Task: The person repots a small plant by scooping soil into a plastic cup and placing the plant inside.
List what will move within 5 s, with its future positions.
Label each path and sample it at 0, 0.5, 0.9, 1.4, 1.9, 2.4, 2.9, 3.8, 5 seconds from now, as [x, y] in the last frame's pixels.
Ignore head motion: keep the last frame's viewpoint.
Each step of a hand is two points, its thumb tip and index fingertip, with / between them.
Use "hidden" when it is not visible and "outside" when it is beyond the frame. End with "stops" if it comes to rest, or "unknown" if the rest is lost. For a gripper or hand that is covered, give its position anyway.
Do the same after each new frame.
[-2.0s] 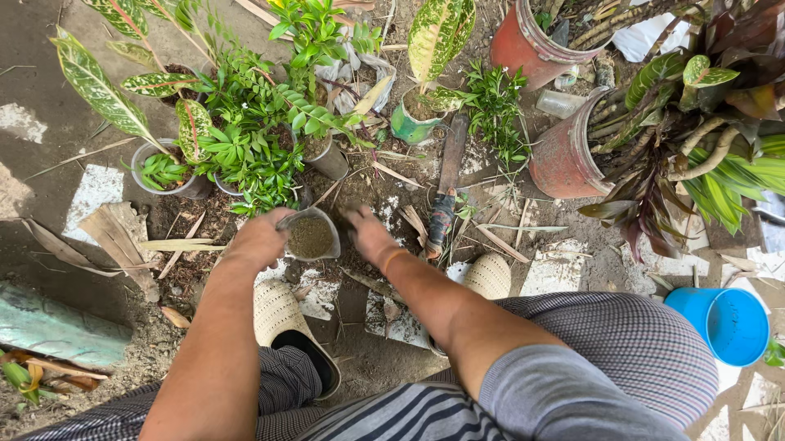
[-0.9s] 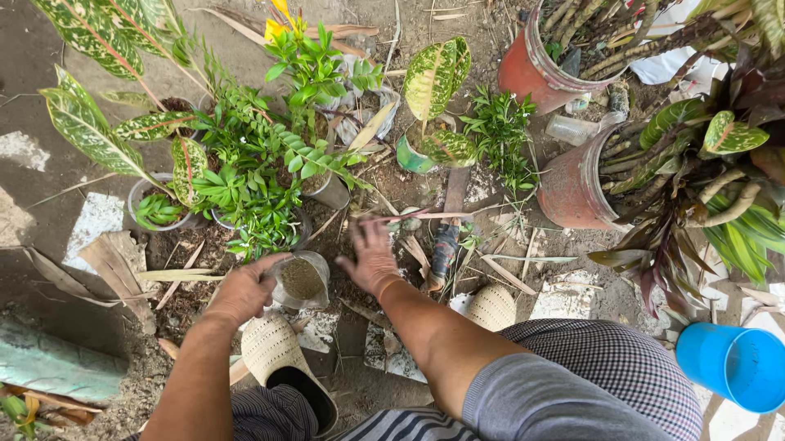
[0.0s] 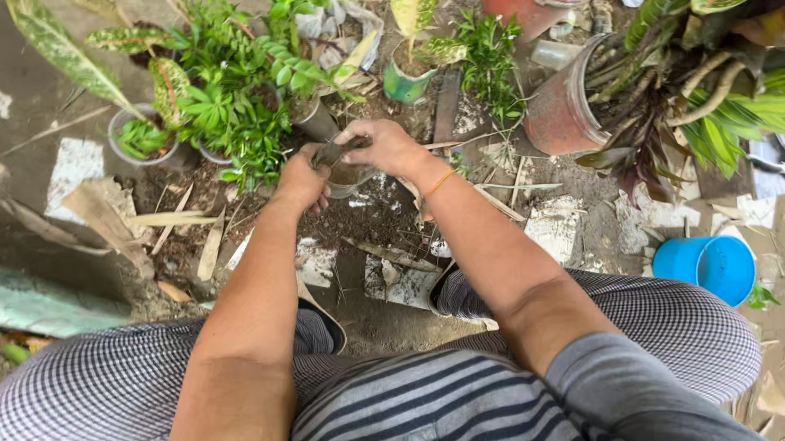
clear plastic cup with soil: [343, 175] [348, 162] [348, 162] [348, 162] [348, 162] [346, 165] [374, 147] outside outside
left hand: [326, 171]/[326, 148] [305, 176]/[303, 175] [318, 219]/[313, 198] [362, 215]/[365, 215] [350, 162]/[355, 147] [328, 173]/[327, 151] [350, 144]/[350, 161] outside outside
right hand: [353, 152]/[351, 142] [411, 201]/[413, 195] [403, 210]/[409, 200] [356, 207]/[354, 217] [365, 146]/[360, 149] [354, 257]/[335, 222] [426, 121]/[422, 114] outside outside

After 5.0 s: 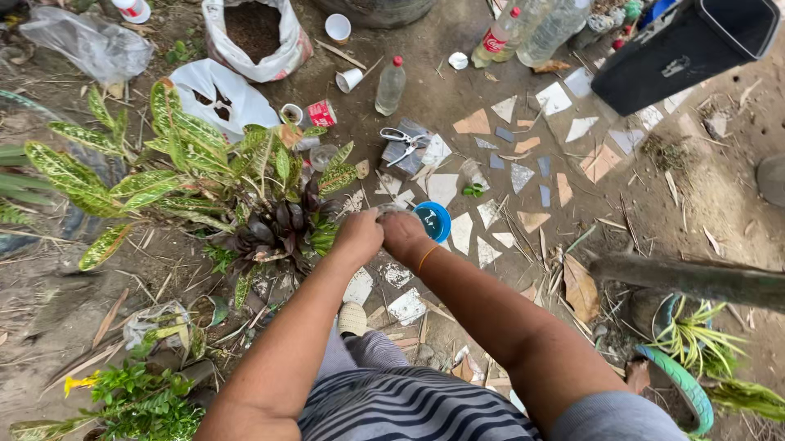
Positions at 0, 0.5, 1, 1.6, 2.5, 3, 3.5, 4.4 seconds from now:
clear plastic cup with soil: [390, 216] [379, 168] [327, 72] [305, 30] [279, 47] [283, 68] [269, 67] [251, 4]
left hand: [374, 222]/[376, 217] [370, 173]/[371, 172] [317, 88]/[316, 87] [298, 44]/[295, 45] [275, 64]/[272, 63] [278, 79]/[272, 80] [262, 76]/[258, 79] [235, 9]/[239, 15]
right hand: [381, 234]/[384, 235] [375, 196]/[375, 192] [329, 84]/[327, 87] [311, 43]/[316, 46] outside [297, 54]/[297, 58] [284, 56]/[296, 55] outside

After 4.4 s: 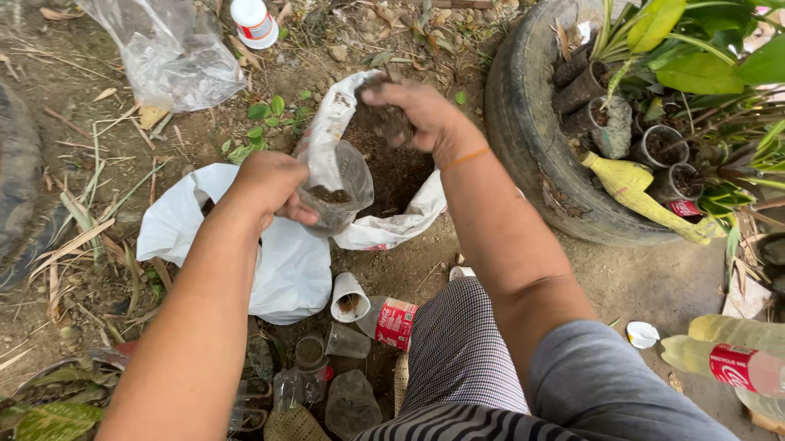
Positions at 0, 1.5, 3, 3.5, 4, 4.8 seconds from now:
clear plastic cup with soil: [335, 186] [331, 142] [322, 141] [333, 148] [359, 153] [353, 153]
left hand: [307, 171]/[311, 177] [309, 148]/[312, 138] [306, 148]/[308, 143] [313, 150]/[314, 139] [340, 158]/[335, 141] [335, 161]/[330, 148]
right hand: [368, 98]/[364, 93] [351, 205]/[357, 188] [396, 163]/[422, 137] [406, 173]/[409, 172] [378, 169]/[387, 143] [376, 217]/[373, 188]

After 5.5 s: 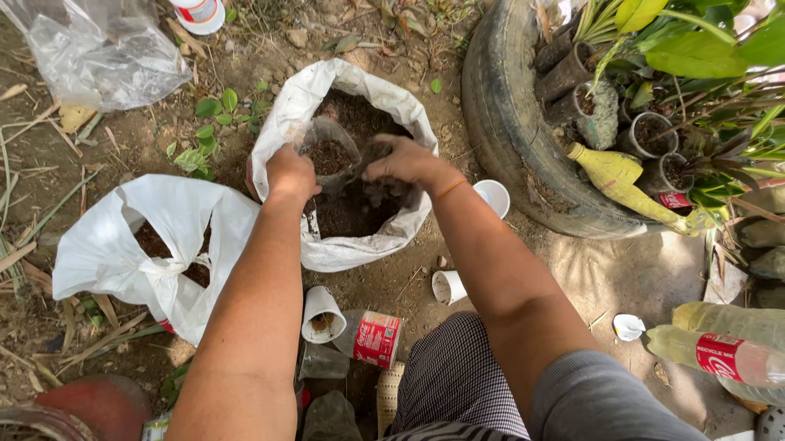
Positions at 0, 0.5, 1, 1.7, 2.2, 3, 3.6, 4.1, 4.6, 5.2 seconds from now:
clear plastic cup with soil: [328, 153] [324, 155] [326, 162] [336, 137] [324, 137] [334, 138] [338, 139] [341, 131] [335, 137] [318, 177]
left hand: [304, 160]/[296, 150] [302, 163]/[300, 155] [303, 167]/[303, 149] [304, 141]/[306, 119] [302, 156]/[293, 130] [307, 151]/[306, 137] [313, 153]/[309, 131] [311, 148]/[305, 133] [311, 162]/[306, 148] [306, 203]/[293, 182]
right hand: [372, 179]/[377, 144] [344, 128]/[348, 107] [360, 179]/[351, 171] [328, 226]/[337, 190] [359, 173]/[346, 165] [342, 190]/[362, 170] [337, 223]/[339, 215] [357, 96]/[360, 113] [361, 135]/[365, 133] [389, 150]/[372, 140]

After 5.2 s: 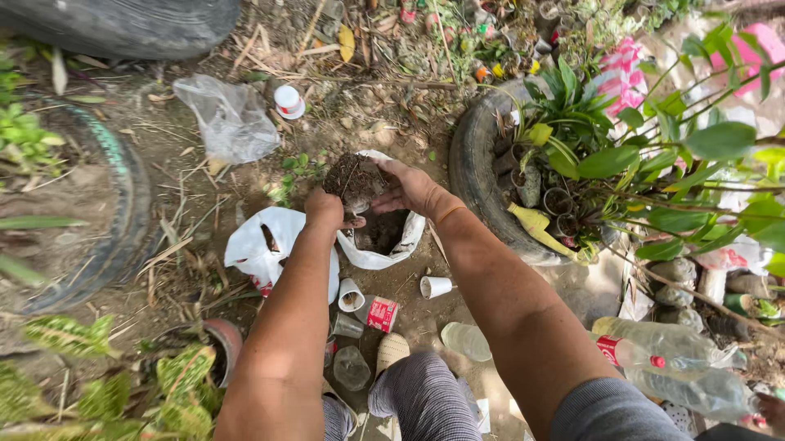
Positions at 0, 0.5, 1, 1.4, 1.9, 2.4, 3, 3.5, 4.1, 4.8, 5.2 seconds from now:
clear plastic cup with soil: [356, 184] [307, 299] outside outside hidden hidden hidden hidden hidden outside outside
left hand: [347, 202]/[340, 193] [288, 287]/[292, 275] outside/[137, 440] outside outside outside unknown
right hand: [384, 162]/[378, 164] [320, 259]/[313, 243] [108, 434]/[117, 404] outside outside outside unknown

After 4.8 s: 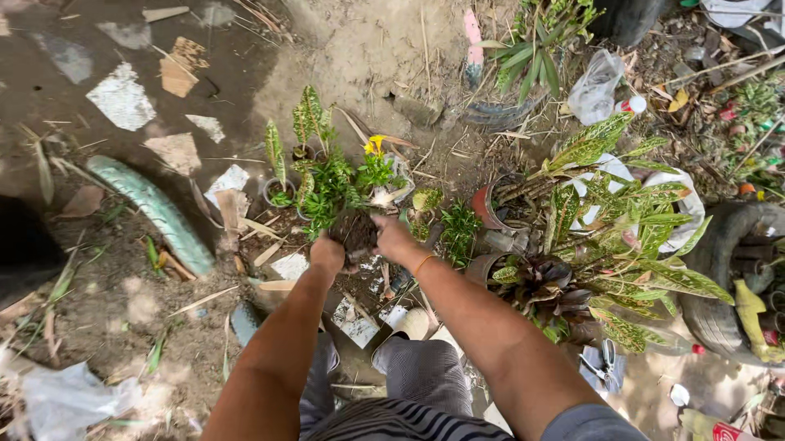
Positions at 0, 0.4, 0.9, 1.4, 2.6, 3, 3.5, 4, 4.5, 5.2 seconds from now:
small bushy green plant in a cup: [319, 216] [319, 216] [319, 216] [319, 216] [319, 216] [319, 216] [329, 220] [336, 218] [331, 226] [278, 197]
left hand: [338, 243]/[338, 234] [349, 251]/[349, 245] [353, 247]/[347, 232] [354, 246]/[351, 237] [344, 239]/[344, 238] [333, 233]/[328, 228] [320, 236]/[323, 231] [325, 238]/[322, 232] [309, 241]/[305, 232] [267, 213]/[271, 208]
right hand: [378, 242]/[370, 214] [383, 249]/[373, 229] [380, 248]/[378, 229] [370, 247]/[378, 231] [368, 250]/[367, 233] [370, 248]/[374, 235] [378, 241]/[377, 230] [363, 239]/[360, 230] [351, 224]/[346, 220] [346, 228]/[349, 223]

